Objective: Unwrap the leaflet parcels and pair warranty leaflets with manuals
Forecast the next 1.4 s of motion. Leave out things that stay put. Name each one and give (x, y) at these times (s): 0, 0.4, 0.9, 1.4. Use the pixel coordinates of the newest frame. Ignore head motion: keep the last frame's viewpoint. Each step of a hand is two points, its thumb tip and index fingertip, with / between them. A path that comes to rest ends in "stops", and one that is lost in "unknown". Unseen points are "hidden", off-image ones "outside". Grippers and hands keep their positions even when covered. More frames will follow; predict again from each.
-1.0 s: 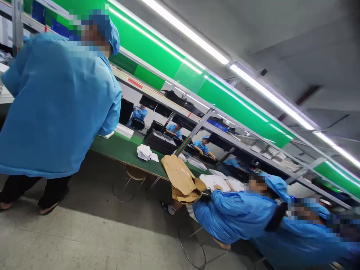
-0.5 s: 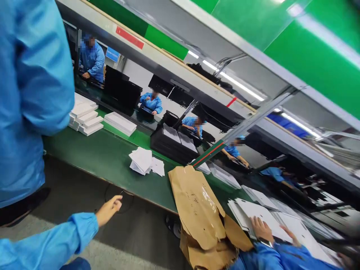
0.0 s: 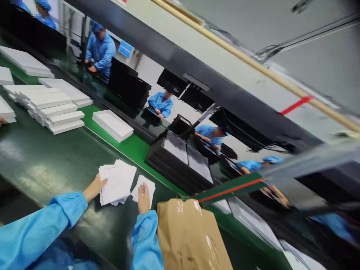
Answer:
stack of white leaflets: (116, 182) (122, 181) (122, 177) (118, 169)
white warranty leaflet: hidden hidden (126, 177) (134, 183)
left hand: (111, 175)/(107, 169) (123, 168)/(121, 158) (124, 198)/(132, 188) (114, 181)/(119, 172)
right hand: (139, 184)/(140, 182) (132, 178)/(136, 175) (134, 187)/(132, 192) (142, 187)/(141, 192)

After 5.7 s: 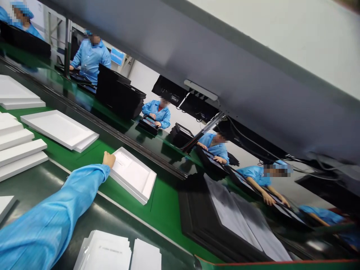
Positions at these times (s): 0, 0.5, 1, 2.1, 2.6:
white warranty leaflet: (127, 169) (133, 177) stops
white warranty leaflet: (110, 254) (110, 254) (110, 254) outside outside

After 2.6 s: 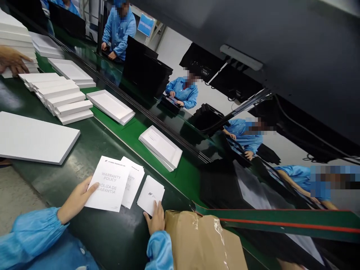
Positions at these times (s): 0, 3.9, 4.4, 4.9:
white warranty leaflet: (109, 184) (127, 115) (130, 117) (130, 117)
left hand: (100, 182)/(103, 176) (118, 108)/(116, 108) (117, 120)/(118, 119) (101, 173)/(105, 170)

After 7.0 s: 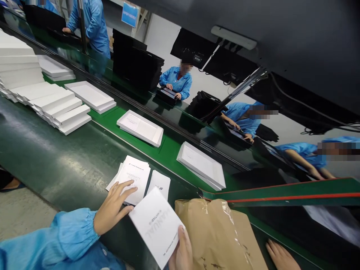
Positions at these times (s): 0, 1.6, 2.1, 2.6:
white manual booklet: hidden hidden (151, 209) (159, 204)
white warranty leaflet: (133, 181) (126, 183) (122, 173) (134, 180)
left hand: (131, 205)/(138, 191) (118, 197)/(122, 184) (111, 171)/(110, 174) (121, 177)/(120, 182)

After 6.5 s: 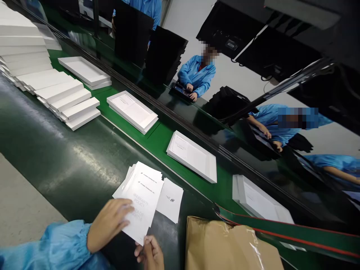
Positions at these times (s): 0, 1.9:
white warranty leaflet: (143, 201) (147, 230)
left hand: (128, 221)/(133, 211) (135, 220)/(141, 206)

